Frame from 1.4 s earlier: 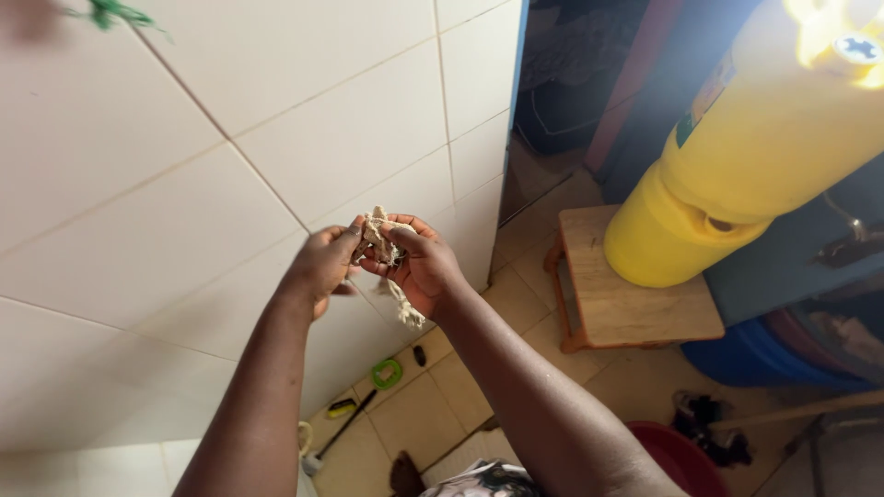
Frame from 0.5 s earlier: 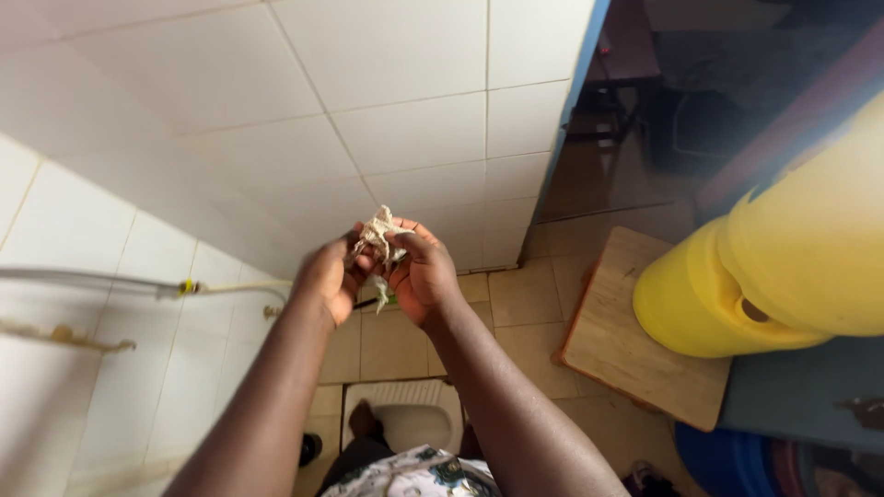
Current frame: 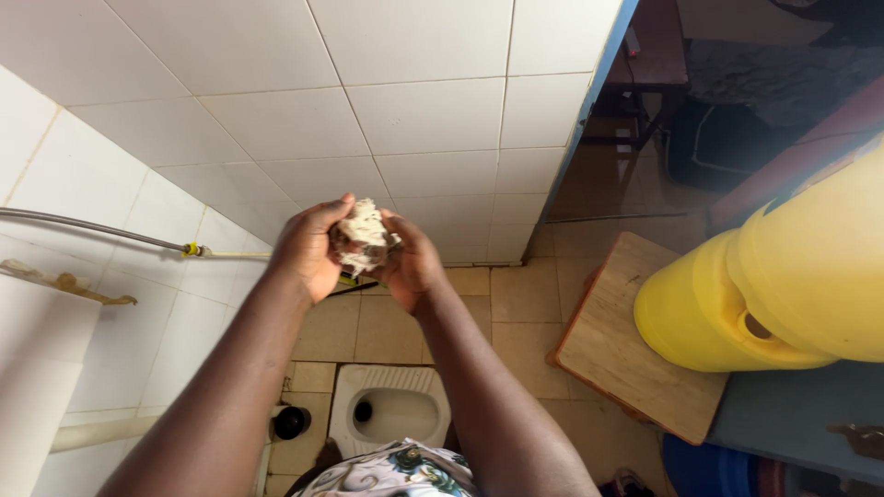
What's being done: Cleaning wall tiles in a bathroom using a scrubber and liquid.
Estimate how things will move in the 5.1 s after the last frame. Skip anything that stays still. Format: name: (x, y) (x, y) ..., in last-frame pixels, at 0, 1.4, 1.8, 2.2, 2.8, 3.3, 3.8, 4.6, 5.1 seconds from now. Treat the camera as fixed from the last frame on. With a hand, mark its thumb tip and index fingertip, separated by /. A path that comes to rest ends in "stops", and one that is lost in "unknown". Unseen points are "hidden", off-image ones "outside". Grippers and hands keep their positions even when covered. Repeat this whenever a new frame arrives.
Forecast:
beige string scrubber: (362, 237) (209, 281) (233, 283) (287, 273) (342, 264) (343, 261) (350, 267) (349, 286) (348, 285)
clear plastic bottle with black cap: hidden outside outside outside (166, 194) (157, 224) (236, 268) (240, 296) (243, 296)
left hand: (345, 196)/(354, 206) outside outside (8, 250)/outside (178, 244)/(135, 196) (189, 243)/(181, 229) (232, 287)/(240, 267) (215, 320)/(222, 283) (213, 307)/(225, 286)
right hand: (389, 215)/(368, 213) (207, 264)/(206, 265) (236, 262)/(238, 262) (294, 250)/(291, 250) (344, 250)/(350, 243) (346, 246)/(346, 241) (356, 256)/(354, 249) (355, 281)/(360, 264) (373, 266)/(361, 264)

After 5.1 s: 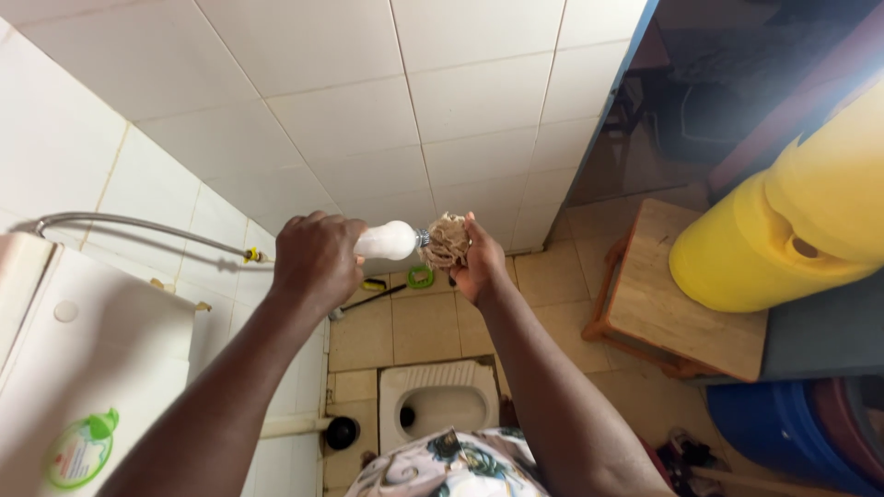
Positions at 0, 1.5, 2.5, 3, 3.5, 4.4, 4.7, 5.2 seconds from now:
clear plastic bottle with black cap: (378, 243) (369, 264) (383, 253) (371, 244) (367, 249) (356, 236) (349, 230) (389, 276)
left hand: (353, 256)/(361, 236) (391, 270)/(357, 247) (368, 272)/(370, 247) (358, 263)/(358, 241) (350, 265)/(353, 246) (367, 242)/(348, 232) (356, 228)/(357, 233) (397, 283)/(395, 267)

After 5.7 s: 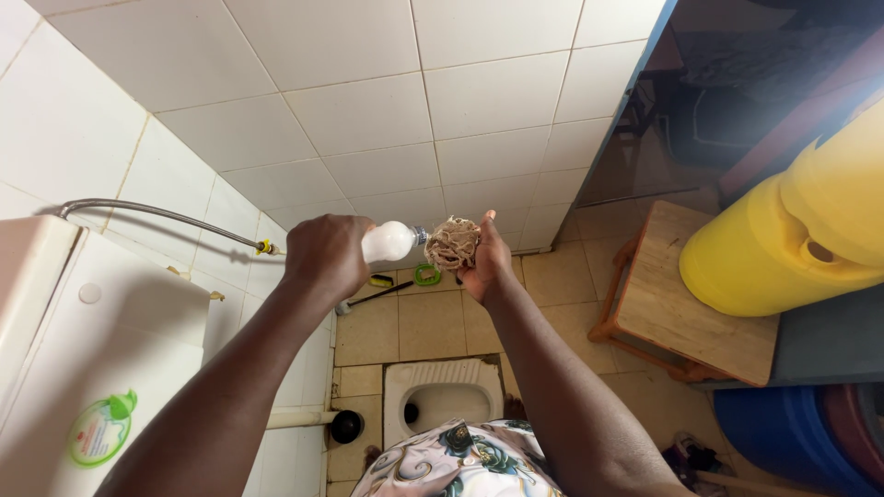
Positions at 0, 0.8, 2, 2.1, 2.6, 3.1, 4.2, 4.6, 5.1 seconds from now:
beige string scrubber: (453, 243) (453, 242) (436, 248) (436, 249) (448, 235) (515, 215) (578, 195) (569, 158) (541, 88)
clear plastic bottle with black cap: (380, 243) (385, 235) outside outside outside hidden hidden hidden hidden
left hand: (359, 255)/(370, 233) (360, 254)/(365, 235) outside outside (362, 213)/(343, 203) (510, 210)/(504, 204) (568, 174)/(562, 177) (557, 132)/(559, 145) (535, 55)/(542, 78)
right hand: (495, 212)/(460, 222) (498, 212)/(460, 223) (470, 213)/(439, 226) (470, 214)/(440, 227) (491, 198)/(446, 208) (549, 176)/(504, 191) (608, 180)/(585, 192) (593, 142)/(570, 154) (563, 83)/(543, 84)

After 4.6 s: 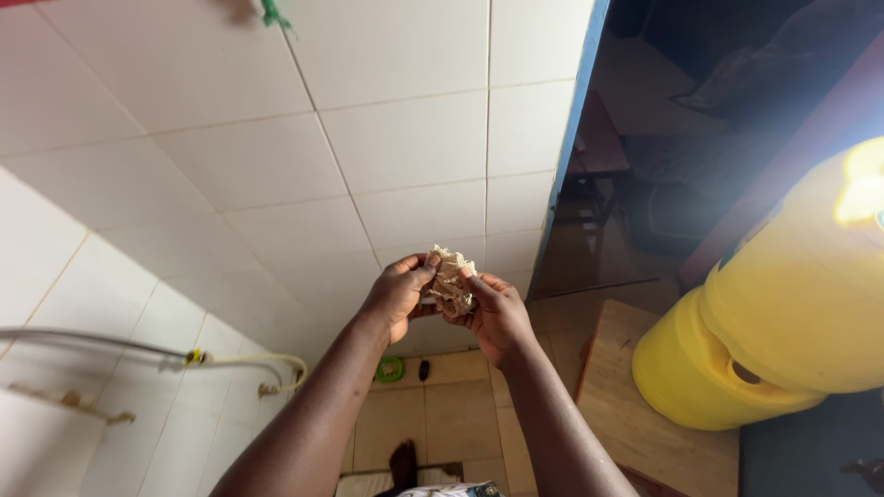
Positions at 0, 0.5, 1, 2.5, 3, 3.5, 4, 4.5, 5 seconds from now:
beige string scrubber: (450, 282) (431, 209) (436, 196) (518, 134) (455, 155) (444, 131) (426, 126) (455, 142) (478, 131)
left hand: (438, 257)/(447, 265) (423, 179)/(438, 195) (431, 171)/(436, 177) (404, 101)/outside (405, 117)/(394, 6) (406, 119)/(393, 10) (408, 119)/(398, 11) stops
right hand: (468, 270)/(451, 278) (446, 208)/(431, 207) (444, 196)/(447, 194) (520, 125)/(525, 131) (449, 164)/(457, 160) (437, 140)/(444, 138) (426, 139)/(428, 133) (453, 154)/(454, 147) (476, 138)/(478, 137)

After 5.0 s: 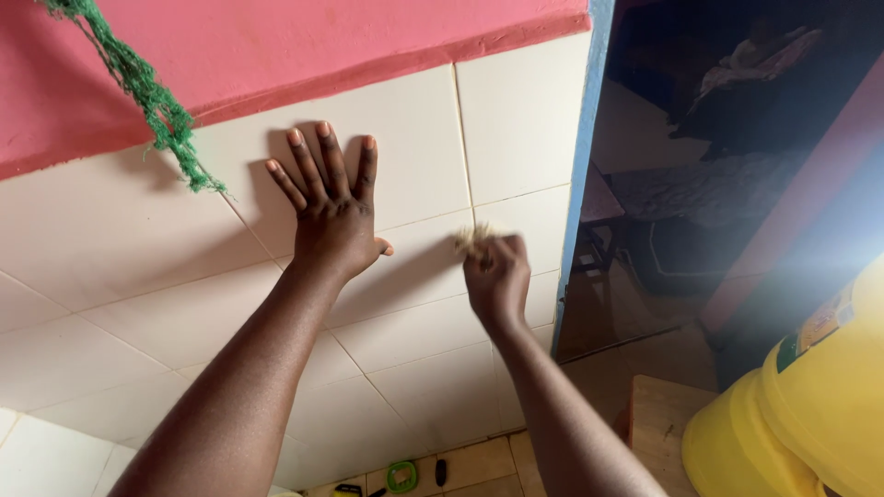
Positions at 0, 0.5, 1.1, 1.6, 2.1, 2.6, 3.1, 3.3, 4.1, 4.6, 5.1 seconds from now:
beige string scrubber: (474, 242) (471, 214) (495, 221) (516, 235) (509, 209) (477, 222) (495, 265) (503, 233) (556, 258) (474, 268) (452, 233)
right hand: (472, 251)/(475, 248) (471, 229)/(471, 218) (498, 233)/(493, 233) (506, 243)/(516, 243) (497, 221)/(500, 227) (477, 236)/(474, 230) (494, 275)/(496, 272) (502, 244)/(505, 237) (550, 267)/(558, 260) (479, 272)/(482, 268) (454, 237)/(461, 235)

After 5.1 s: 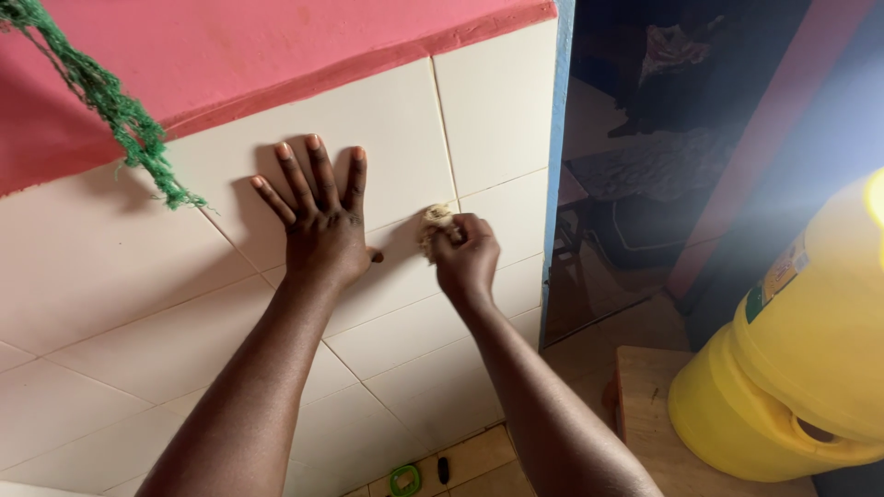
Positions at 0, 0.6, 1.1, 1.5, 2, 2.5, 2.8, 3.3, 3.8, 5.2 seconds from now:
beige string scrubber: (438, 228) (400, 230) (349, 249) (330, 257) (358, 240) (387, 214) (355, 235) (285, 260) (280, 279) (310, 280)
left hand: (383, 251)/(356, 148) (353, 261)/(336, 162) (264, 251)/(168, 141) (248, 223)/(128, 140) (216, 206)/(121, 149) (173, 188)/(121, 144) (171, 186)/(126, 143) (174, 188)/(129, 146) (181, 192)/(122, 136) (178, 191)/(121, 141)
right hand: (441, 232)/(447, 229) (400, 234)/(411, 232) (353, 255)/(363, 250) (324, 274)/(325, 272) (349, 252)/(354, 257) (384, 217)/(391, 222) (359, 239)/(366, 240) (290, 267)/(291, 266) (280, 287)/(278, 275) (309, 296)/(313, 288)

